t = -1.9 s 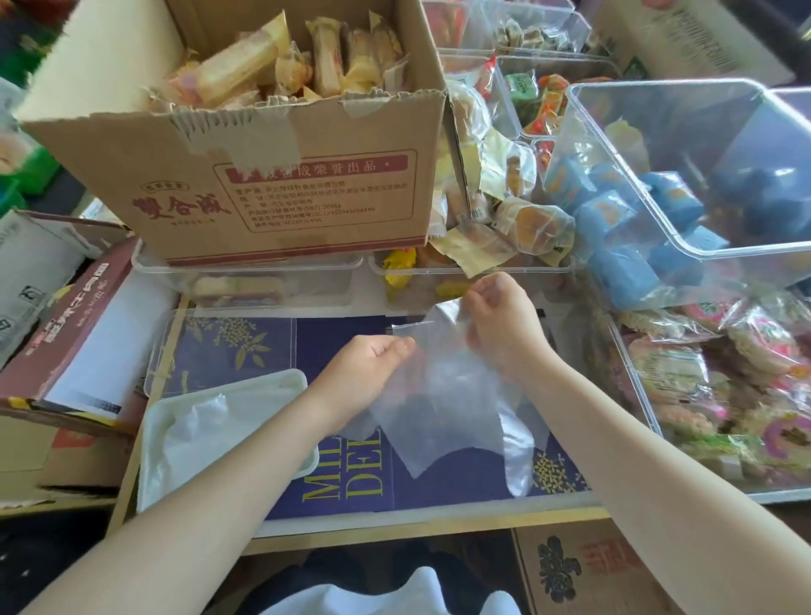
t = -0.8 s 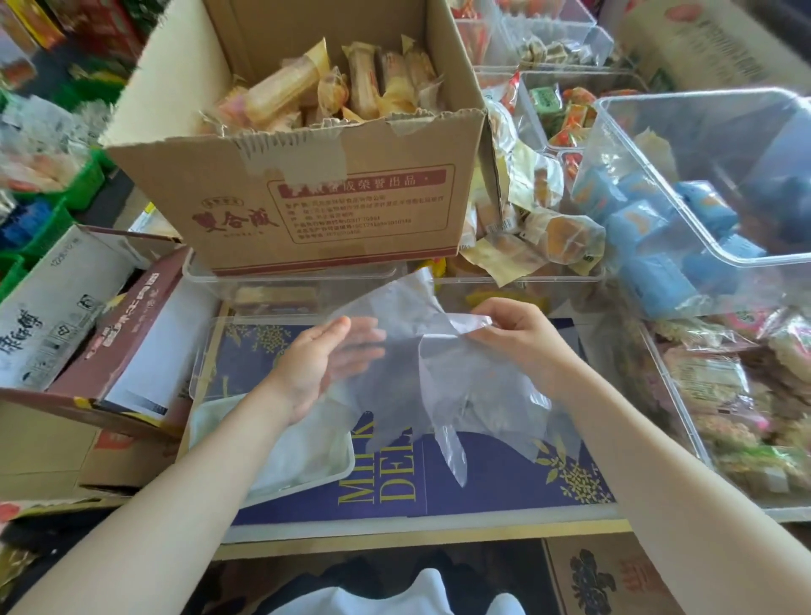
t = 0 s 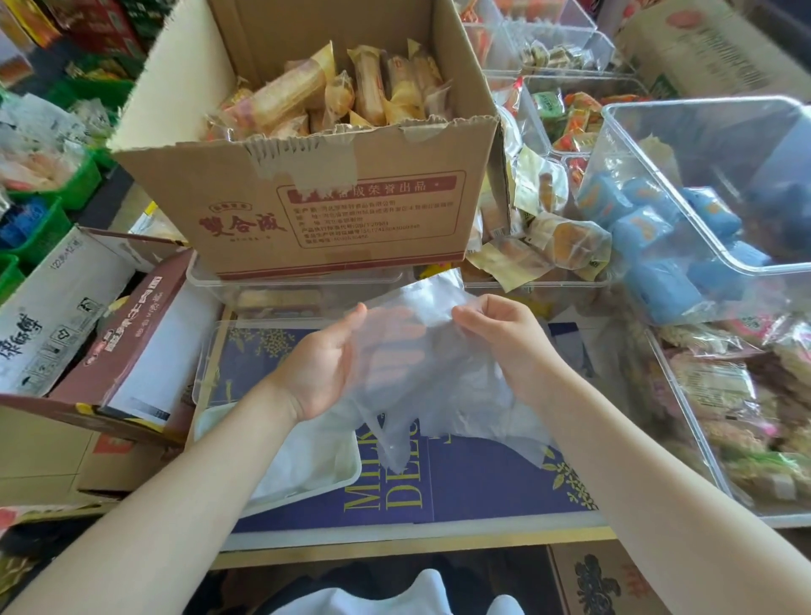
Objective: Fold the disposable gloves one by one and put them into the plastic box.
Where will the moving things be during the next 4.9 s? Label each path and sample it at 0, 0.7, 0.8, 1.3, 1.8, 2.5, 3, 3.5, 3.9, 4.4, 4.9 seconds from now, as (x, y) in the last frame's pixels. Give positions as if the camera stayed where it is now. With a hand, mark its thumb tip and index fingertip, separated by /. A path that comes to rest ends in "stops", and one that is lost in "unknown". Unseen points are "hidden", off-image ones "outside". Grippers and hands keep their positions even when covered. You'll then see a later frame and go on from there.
clear disposable glove: (418, 361) (431, 347) (433, 348) (461, 364) (450, 387) (411, 398) (412, 378) (467, 336) (538, 400) (541, 401) (519, 400)
clear disposable glove: hidden hidden hidden hidden (548, 398) (507, 395) (566, 381) (589, 400) (588, 416) (569, 413) (545, 407)
left hand: (364, 302)/(420, 313) (390, 323)/(400, 322) (392, 319)/(403, 321) (406, 384)/(390, 382) (410, 346)/(421, 354) (380, 351)/(395, 370) (383, 328)/(403, 349) (457, 296)/(480, 301) (544, 346)/(552, 355) (517, 381)/(505, 391) (518, 387)/(503, 382)
right hand: (448, 306)/(465, 326) (468, 306)/(445, 329) (465, 320)/(444, 332) (496, 312)/(485, 308) (510, 345)/(508, 371) (547, 395)/(551, 403) (585, 310)/(594, 298) (580, 390)/(568, 409) (552, 332)/(550, 333) (553, 331)/(537, 290) (522, 345)/(518, 346)

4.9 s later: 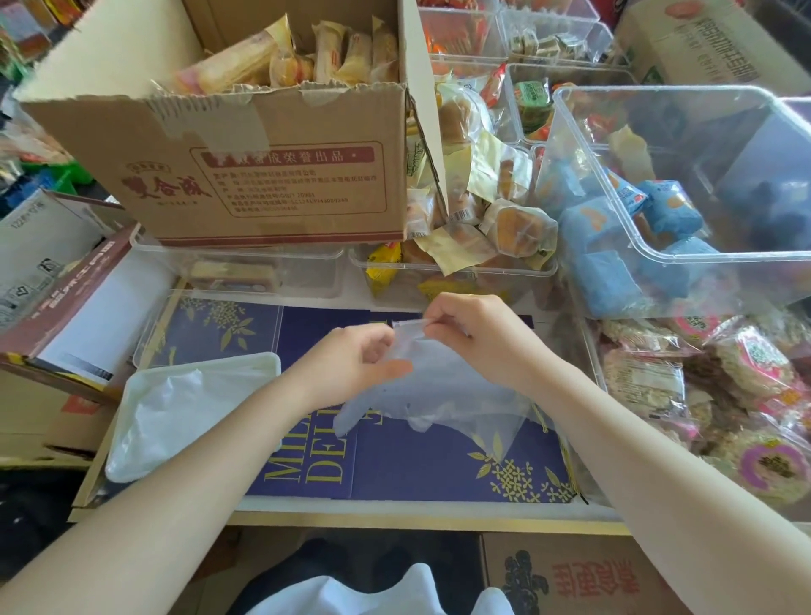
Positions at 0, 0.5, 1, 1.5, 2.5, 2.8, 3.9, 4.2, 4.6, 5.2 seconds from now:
clear disposable glove: (418, 378) (388, 382) (339, 399) (341, 376) (342, 330) (352, 367) (363, 366) (371, 354) (378, 340) (369, 347)
clear disposable glove: (428, 383) (397, 388) hidden hidden hidden hidden hidden hidden hidden hidden
clear disposable glove: hidden (493, 396) (493, 396) (424, 389) (395, 356) (341, 348) (329, 362) (330, 348) (339, 333) (333, 342)
left hand: (417, 364)/(407, 360) (355, 337)/(358, 349) (294, 343)/(308, 353) (304, 332)/(313, 344) (345, 287)/(350, 315) (383, 315)/(400, 336) (367, 312)/(385, 328) (354, 345)/(358, 353) (359, 310)/(365, 328) (364, 316)/(356, 322)
right hand: (426, 323)/(424, 324) (457, 336)/(463, 341) (430, 422)/(453, 368) (448, 406)/(475, 387) (475, 344)/(446, 383) (410, 310)/(394, 348) (399, 301)/(404, 308) (400, 309)/(405, 313) (405, 301)/(408, 304) (409, 286)/(409, 278)

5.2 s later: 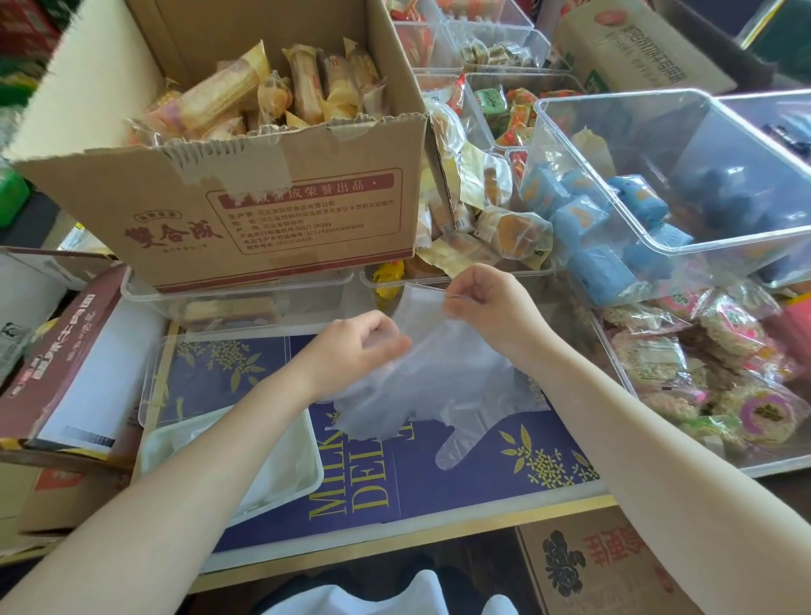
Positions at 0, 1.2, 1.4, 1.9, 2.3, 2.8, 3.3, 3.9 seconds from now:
clear disposable glove: (418, 368) (413, 358) (413, 360) (395, 422) (390, 425) (372, 401) (366, 337) (425, 355)
clear disposable glove: (492, 406) (492, 406) (492, 406) (492, 406) (502, 352) (517, 330) (520, 391) (452, 365)
left hand: (415, 340)/(399, 345) (386, 338)/(392, 336) (372, 319)/(379, 333) (343, 346)/(342, 368) (363, 352)/(360, 365) (338, 335)/(335, 359) (342, 281)/(352, 299) (394, 290)/(413, 304)
right hand: (444, 303)/(446, 296) (445, 336)/(441, 340) (442, 341)/(435, 338) (478, 399)/(476, 392) (511, 389)/(541, 368) (499, 346)/(509, 341) (461, 307)/(468, 325) (441, 266)/(453, 274)

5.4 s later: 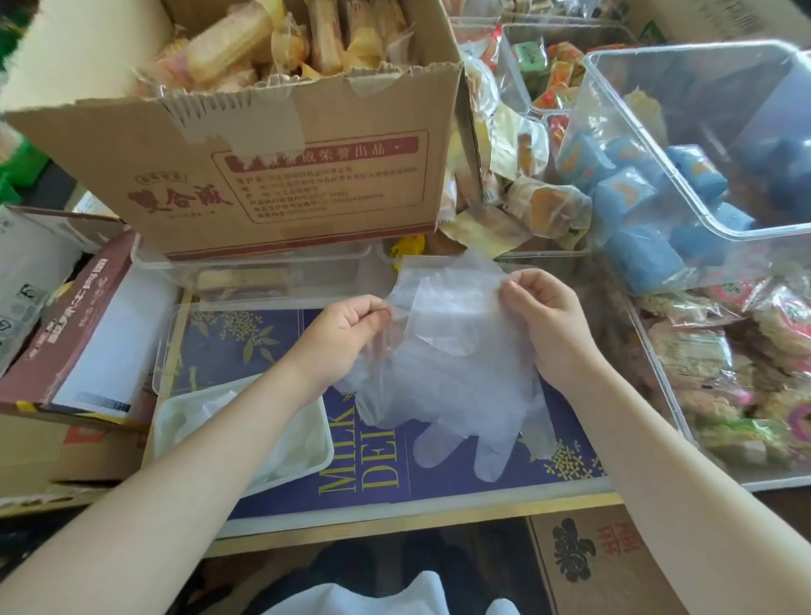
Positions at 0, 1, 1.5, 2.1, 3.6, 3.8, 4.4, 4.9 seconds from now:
clear disposable glove: (446, 361) (431, 404) (439, 403) (433, 409) (432, 382) (414, 400) (429, 420) (437, 412)
left hand: (386, 308)/(403, 317) (420, 323)/(427, 342) (369, 386)/(391, 384) (375, 388)/(378, 367) (415, 403)/(408, 369) (367, 364)/(364, 330) (397, 457)/(414, 419) (414, 392)/(375, 348)
right hand: (501, 283)/(500, 289) (449, 330)/(448, 336) (453, 325)/(449, 332) (430, 331)/(435, 330) (446, 331)/(446, 335) (471, 398)/(453, 380) (438, 389)/(436, 365) (433, 387)/(434, 383)

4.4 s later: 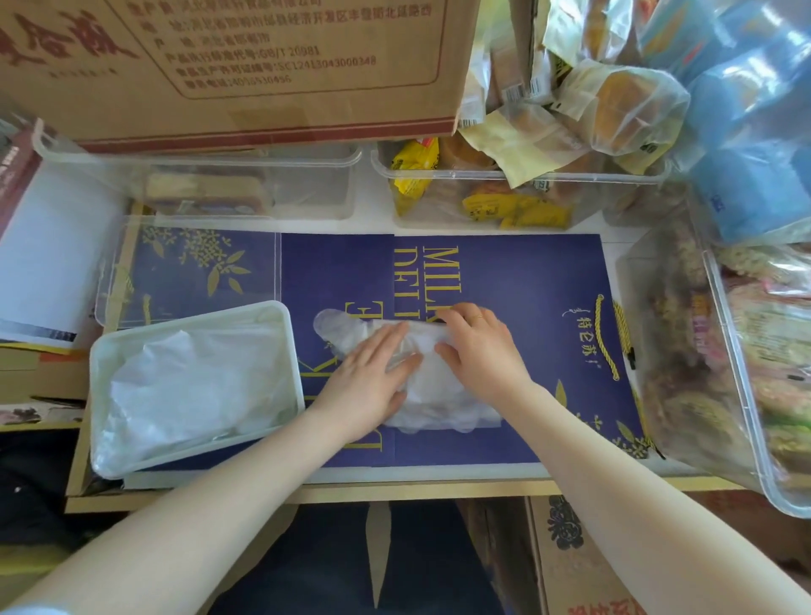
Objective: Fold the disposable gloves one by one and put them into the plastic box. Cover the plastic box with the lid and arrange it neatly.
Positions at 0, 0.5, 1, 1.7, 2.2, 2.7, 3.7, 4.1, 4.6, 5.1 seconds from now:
clear disposable glove: (424, 378) (432, 373) (400, 369) (236, 378) (246, 384) (258, 386) (241, 386) (224, 396) stops
clear plastic lid: (193, 271) (193, 271) (193, 271) (193, 271) (193, 271) (193, 271) (185, 271) (131, 267) (136, 338) (176, 409)
left hand: (384, 414)/(407, 374) (408, 347)/(363, 289) (352, 321)/(359, 309) (162, 377)/(141, 325) (209, 427)/(183, 357) (180, 461)/(192, 373) (157, 378)/(179, 364) (61, 317)/(82, 300) (52, 332)/(90, 349) (93, 430)/(89, 394)
right hand: (439, 343)/(439, 313) (432, 341)/(434, 337) (394, 333)/(380, 316) (252, 326)/(259, 323) (236, 424)/(228, 365) (205, 310)/(240, 318) (289, 264)/(295, 268) (268, 251)/(249, 237) (255, 318)/(254, 307) (280, 332)/(294, 311)

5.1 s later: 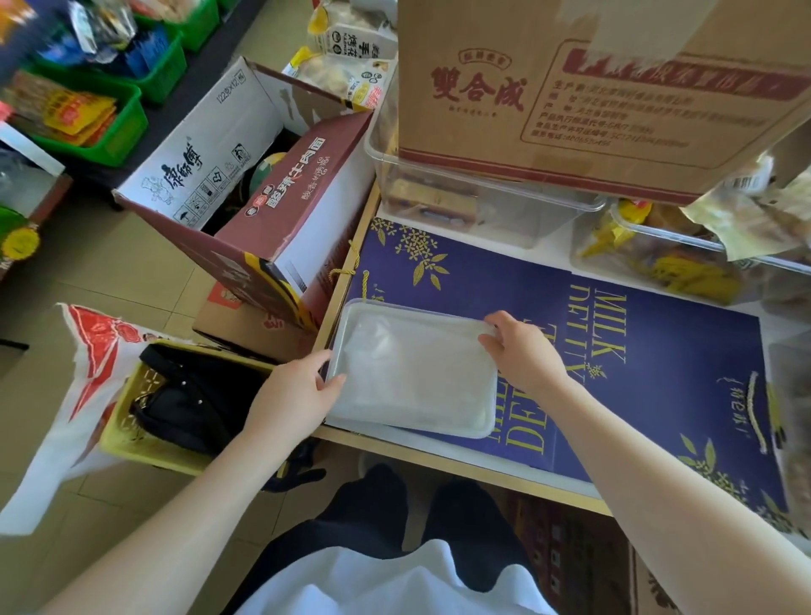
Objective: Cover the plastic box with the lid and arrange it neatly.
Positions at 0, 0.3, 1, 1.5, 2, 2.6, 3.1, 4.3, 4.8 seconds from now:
pale green plastic box: (411, 372) (411, 371) (419, 325) (421, 361) (425, 362) (414, 347) (440, 311) (440, 338) (457, 354)
clear plastic lid: (412, 368) (409, 368) (420, 319) (423, 352) (427, 354) (414, 339) (440, 303) (439, 329) (458, 348)
left hand: (344, 366)/(332, 338) (331, 375)/(336, 382) (384, 317)/(347, 276) (445, 339)/(407, 299) (447, 335)/(408, 298) (418, 302)/(385, 305) (423, 269)/(395, 295) (410, 270)/(407, 265) (408, 306)/(415, 299)
right hand: (483, 329)/(488, 315) (493, 331)/(487, 324) (490, 285)/(481, 283) (450, 283)/(459, 304) (485, 266)/(481, 300) (525, 276)/(495, 311) (527, 281)/(484, 298) (445, 250)/(445, 244) (475, 254)/(468, 270)

